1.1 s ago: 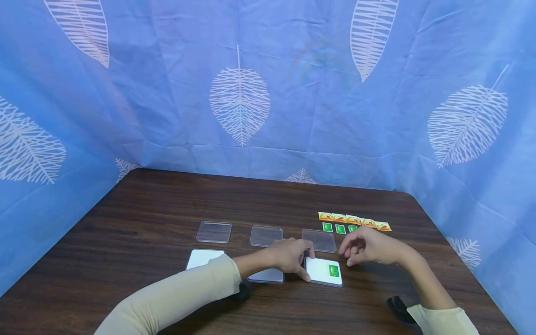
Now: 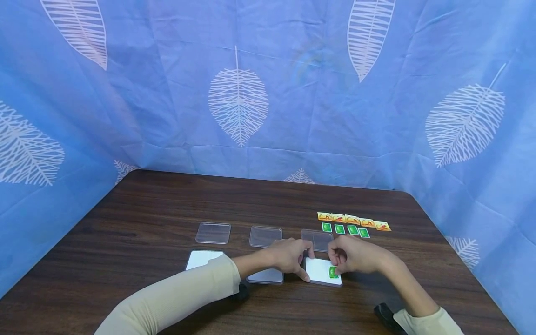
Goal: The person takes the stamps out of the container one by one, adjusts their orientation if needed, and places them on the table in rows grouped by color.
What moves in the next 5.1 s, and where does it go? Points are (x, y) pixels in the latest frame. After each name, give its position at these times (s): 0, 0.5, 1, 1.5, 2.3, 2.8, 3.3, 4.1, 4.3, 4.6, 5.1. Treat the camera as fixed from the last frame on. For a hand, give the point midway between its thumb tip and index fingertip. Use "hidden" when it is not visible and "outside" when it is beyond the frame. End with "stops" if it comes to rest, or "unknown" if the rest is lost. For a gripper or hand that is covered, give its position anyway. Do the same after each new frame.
green stamp: (333, 273) (333, 264) (345, 247) (350, 243) (355, 239) (356, 235) (363, 231) (377, 232) stops
right hand: (339, 269) (340, 259) (352, 243) (359, 238) (364, 236) (366, 231) (373, 230) (387, 230) stops

